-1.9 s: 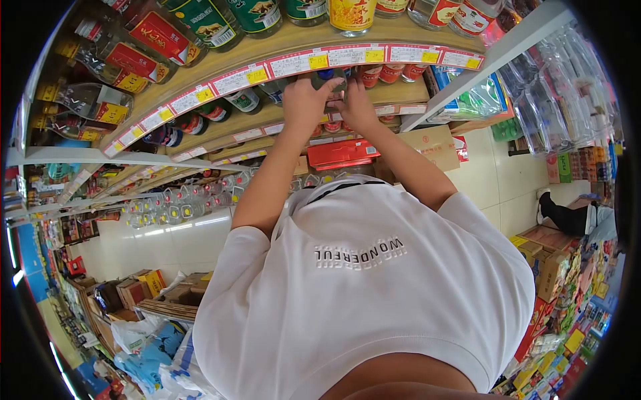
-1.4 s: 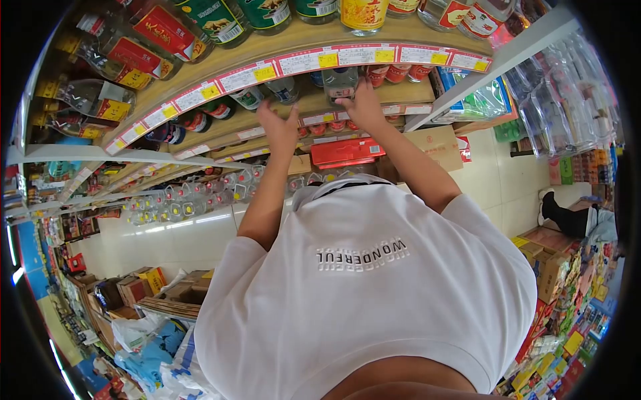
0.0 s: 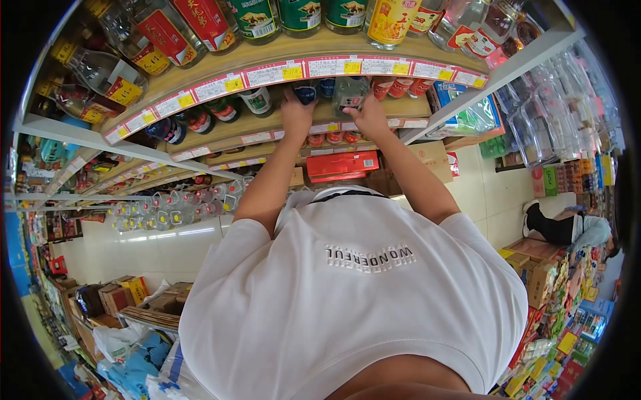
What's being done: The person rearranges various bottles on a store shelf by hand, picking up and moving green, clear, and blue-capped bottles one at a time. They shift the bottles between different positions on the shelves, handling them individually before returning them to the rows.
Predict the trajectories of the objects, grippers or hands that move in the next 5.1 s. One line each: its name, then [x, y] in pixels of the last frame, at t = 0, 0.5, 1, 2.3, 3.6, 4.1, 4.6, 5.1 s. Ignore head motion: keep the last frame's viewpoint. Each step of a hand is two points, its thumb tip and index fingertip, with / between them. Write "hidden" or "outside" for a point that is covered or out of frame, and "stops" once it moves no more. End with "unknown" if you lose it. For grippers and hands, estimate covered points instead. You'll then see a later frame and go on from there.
square clear bottle with blue cap: [351, 93] [349, 93] [351, 94] [350, 95] [352, 90] [354, 91] [373, 90] [373, 90]
bottle with white and green label: [256, 100] [256, 100] [256, 100] [270, 96] stops
left hand: [317, 100]/[291, 89] [317, 96]/[287, 85] [286, 114]/[258, 109] [287, 96]/[263, 90] [357, 97]/[335, 64] [357, 99]/[332, 70] [371, 137]/[364, 125] [394, 139]/[392, 129]
right hand: [345, 109]/[362, 90] [345, 107]/[361, 86] [344, 107]/[362, 86] [344, 110]/[363, 92] [348, 108]/[363, 89] [359, 110]/[371, 93] [471, 95]/[481, 88] [486, 74]/[505, 64]

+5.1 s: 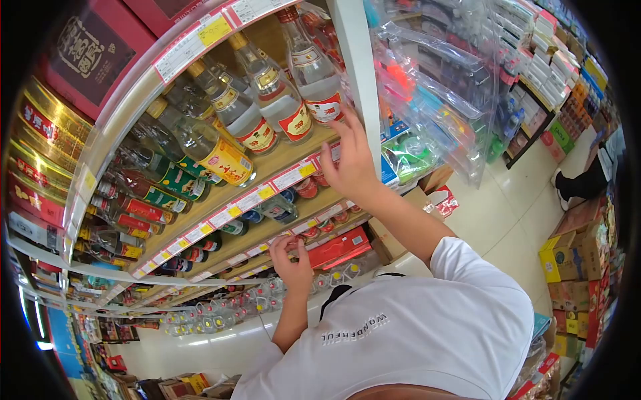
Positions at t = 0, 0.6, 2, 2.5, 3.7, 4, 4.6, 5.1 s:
clear bottle with red cap: [316, 76] [320, 78] [314, 69] [313, 68] [303, 60] [312, 94] [317, 94] [323, 98]
left hand: [301, 243]/[292, 238] [298, 251]/[291, 247] [303, 210]/[298, 204] [319, 202]/[312, 196] [306, 200]/[299, 195] [305, 208]/[298, 204] [306, 195]/[297, 188] [334, 147]/[281, 119]
right hand: [328, 146]/[335, 119] [316, 121]/[344, 87] [318, 123]/[345, 86] [321, 117]/[343, 77] [296, 77]/[317, 40] [277, 48]/[303, 18] [284, 44]/[309, 21] [282, 104]/[310, 75]

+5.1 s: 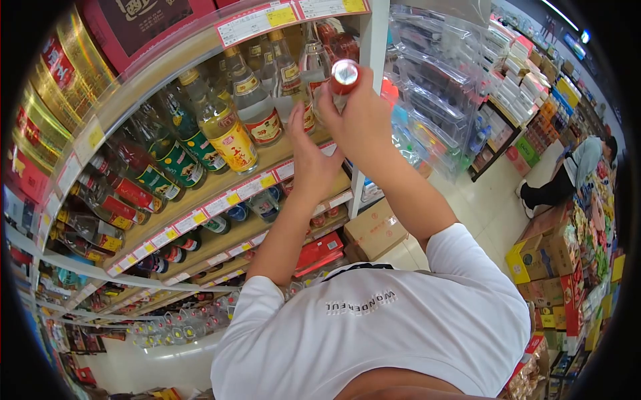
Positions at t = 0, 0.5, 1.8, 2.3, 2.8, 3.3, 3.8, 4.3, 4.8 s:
clear bottle with red cap: [342, 95] [333, 137] [278, 226] [280, 227] [289, 225] [292, 226] [297, 190] [294, 185] [290, 187]
clear bottle with gold cap: [290, 88] [290, 88] [290, 88] [290, 88] [290, 88] [290, 88] [290, 88] [290, 89] [308, 67]
clear bottle with gold cap: [314, 62] [314, 62] [316, 65] [312, 63] [303, 52] [300, 53] [282, 76] stops
left hand: [343, 138]/[303, 108] [329, 135]/[304, 113] [303, 256]/[263, 198] [305, 257]/[268, 199] [312, 253]/[274, 201] [314, 251]/[277, 202] [317, 202]/[284, 173] [314, 196]/[279, 169] [312, 201]/[275, 171]
right hand: [319, 91]/[346, 72] [321, 174]/[334, 133] [316, 92]/[333, 81] [307, 87]/[327, 77] [295, 83]/[318, 66] [299, 78]/[315, 71] [316, 80]/[313, 79] [287, 119]/[308, 85] [295, 93]/[327, 72]

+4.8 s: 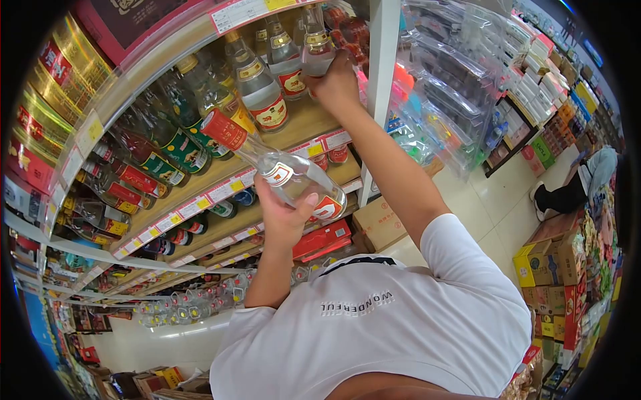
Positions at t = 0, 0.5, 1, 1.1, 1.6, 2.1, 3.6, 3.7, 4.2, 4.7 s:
clear bottle with red cap: [291, 178] [288, 184] [300, 181] [301, 182] [306, 160] [326, 86] [310, 68] [307, 68] [301, 87] [294, 92]
left hand: [314, 193]/[277, 160] [314, 199]/[280, 164] [321, 196]/[288, 162] [322, 196]/[290, 163] [324, 175]/[284, 140] [337, 84]/[300, 65] [340, 133]/[312, 105] [336, 185]/[323, 164] [289, 228]/[283, 222] [280, 199]/[247, 200]
right hand: [304, 79]/[337, 57] [307, 81]/[340, 56] [313, 76]/[338, 53] [312, 76]/[338, 52] [326, 92]/[342, 73] [385, 143]/[381, 138] [306, 101]/[332, 70] [303, 103]/[327, 67] [295, 104]/[322, 71] [295, 103]/[319, 83]

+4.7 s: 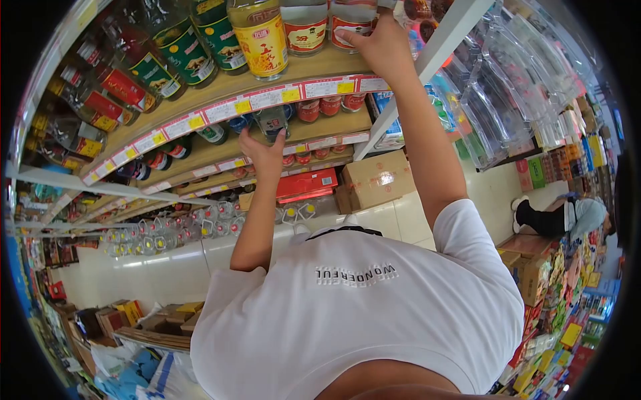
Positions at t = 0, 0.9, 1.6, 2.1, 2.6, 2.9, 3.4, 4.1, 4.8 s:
square clear bottle with blue cap: [270, 122] [272, 124] [308, 124] [410, 12] outside outside [404, 2] [376, 30] [376, 30]
clear bottle with red cap: [354, 17] outside stops
left hand: [282, 132]/[244, 127] [290, 129]/[260, 120] [330, 154]/[299, 103] [415, 47]/outside [414, 25]/outside [410, 24]/outside [410, 6]/outside [318, 176]/[317, 166] [239, 217]/[235, 210]
right hand: [342, 31]/[372, 21] [374, 107]/[382, 93] [327, 165]/[345, 128] [394, 54]/[425, 40] [392, 38]/[414, 34] [389, 40]/[411, 38] [377, 33]/[414, 28] [398, 61]/[417, 46] [317, 131]/[321, 124]

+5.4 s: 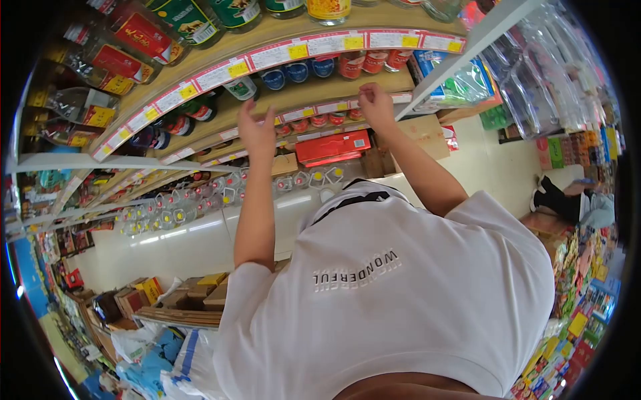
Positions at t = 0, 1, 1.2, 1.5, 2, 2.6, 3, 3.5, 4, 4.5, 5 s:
bottle with white and green label: [240, 88] [227, 94] [225, 94] [207, 104] stops
green bottle with red label: [200, 109] [200, 109] [200, 109] [200, 109] [199, 108] [204, 107] [204, 108] [201, 109] [188, 117] stops
left hand: [271, 106]/[251, 101] [246, 93]/[224, 91] [247, 95]/[224, 91] [225, 130]/[209, 119] [188, 126]/[166, 128] [184, 129]/[167, 122] [188, 130]/[172, 121] [183, 132]/[168, 121] [180, 145]/[161, 141] [161, 138]/[140, 145] [157, 135]/[139, 135]
right hand: [360, 93]/[362, 88] [295, 139]/[296, 136] [259, 119]/[262, 115] [226, 128]/[231, 123] [191, 120]/[206, 99] [197, 123]/[212, 95] [196, 124]/[208, 95] [193, 127]/[208, 92] [175, 127]/[189, 94] [179, 124]/[196, 88] [180, 126]/[197, 88]

